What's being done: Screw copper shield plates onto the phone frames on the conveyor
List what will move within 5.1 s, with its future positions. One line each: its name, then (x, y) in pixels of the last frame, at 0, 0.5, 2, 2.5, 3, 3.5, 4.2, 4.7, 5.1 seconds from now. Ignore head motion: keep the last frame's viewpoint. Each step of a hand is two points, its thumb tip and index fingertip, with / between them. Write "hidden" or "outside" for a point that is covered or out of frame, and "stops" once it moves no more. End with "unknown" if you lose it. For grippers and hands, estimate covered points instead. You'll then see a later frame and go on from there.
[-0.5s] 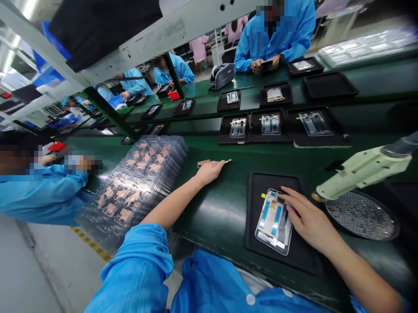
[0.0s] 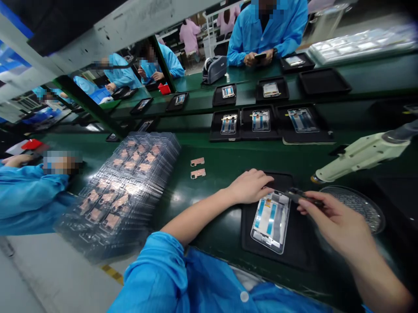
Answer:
copper shield plate: (295, 196) hidden (265, 204) (266, 207) (265, 207) (273, 199) (275, 194) (274, 195) (283, 201)
pale green electric screwdriver: (362, 155) (362, 155) (362, 155) (362, 155) (362, 155) (372, 157) (391, 176) (392, 177) (342, 178)
left hand: (273, 192)/(274, 184) (279, 209)/(273, 206) (274, 233)/(274, 229) (280, 242)/(276, 219) (280, 242)/(277, 219) (268, 205)/(269, 192) (267, 199)/(271, 191) (268, 201)/(272, 191) (285, 228)/(286, 207)

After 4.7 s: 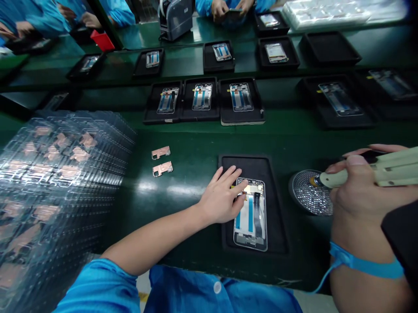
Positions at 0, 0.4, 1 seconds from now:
copper shield plate: (251, 188) (260, 195) (258, 195)
pale green electric screwdriver: (384, 170) (346, 176) (283, 186)
left hand: (244, 196)/(247, 183) (262, 224)/(262, 199) (261, 224)/(263, 199)

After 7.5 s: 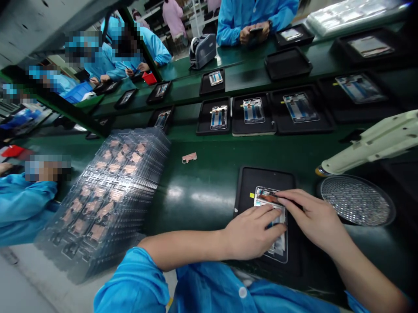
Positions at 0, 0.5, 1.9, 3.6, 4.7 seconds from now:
copper shield plate: (269, 198) (270, 192) (276, 193) (279, 196) (269, 197)
pale green electric screwdriver: (376, 143) (376, 143) (380, 135) hidden (277, 173)
left hand: (279, 235)/(283, 225) (278, 235)/(281, 214) (278, 216)/(275, 194) (280, 219)/(293, 210) (266, 227)/(272, 220)
right hand: (283, 198)/(275, 195) (279, 199)/(270, 193) (341, 144)/(384, 126) unknown

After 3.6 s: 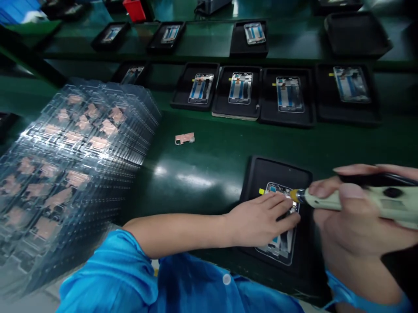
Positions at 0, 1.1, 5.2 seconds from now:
black tray with phone frame: (199, 88) (199, 88) (272, 96)
pale green electric screwdriver: hidden (347, 187) (403, 200)
left hand: (282, 225)/(297, 216) (268, 234)/(273, 224) (245, 91)/(236, 89)

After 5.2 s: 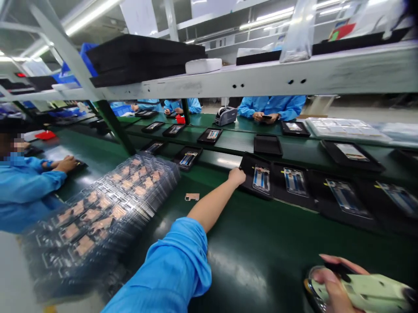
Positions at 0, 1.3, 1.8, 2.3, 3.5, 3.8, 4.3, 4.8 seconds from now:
black tray with phone frame: (259, 177) (255, 252) (253, 284) stops
copper shield plate: (192, 197) (192, 197) (192, 197) (196, 199) (269, 240) (255, 244) stops
pale green electric screwdriver: (369, 291) (335, 261) (343, 258) (352, 254) stops
left hand: (239, 171)/(234, 168) (219, 271)/(218, 266) (189, 229)/(188, 218) (192, 199)/(193, 203) (259, 257)/(259, 257) (255, 279)/(258, 277) (257, 282)/(257, 279) (254, 264)/(257, 253)
right hand: (318, 263)/(327, 256) (314, 254)/(311, 243) unknown

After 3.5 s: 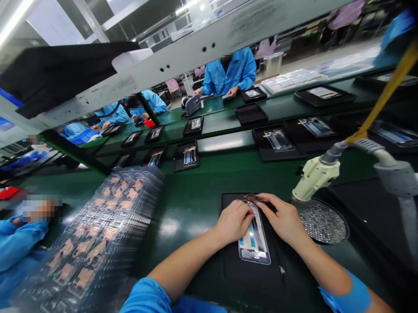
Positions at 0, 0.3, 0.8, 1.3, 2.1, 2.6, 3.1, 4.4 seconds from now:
copper shield plate: (252, 199) (243, 208) (244, 209) (243, 210) (244, 205) (247, 208) (252, 210) (251, 210)
pale green electric screwdriver: (316, 177) (316, 177) (316, 177) (316, 177) (316, 177) (316, 177) (336, 181) (338, 192)
left hand: (252, 217)/(252, 218) (251, 236)/(255, 234) (254, 238)/(255, 236) (247, 225)/(248, 215) (244, 207)/(245, 203) (242, 214)/(245, 203) (250, 219)/(250, 206) (250, 219)/(250, 206)
right hand: (259, 202)/(254, 198) (252, 206)/(246, 206) (252, 208)/(246, 207) (260, 219)/(244, 210) (263, 220)/(242, 207) (287, 217)/(277, 205) (292, 177)/(303, 173) (298, 187)/(311, 182)

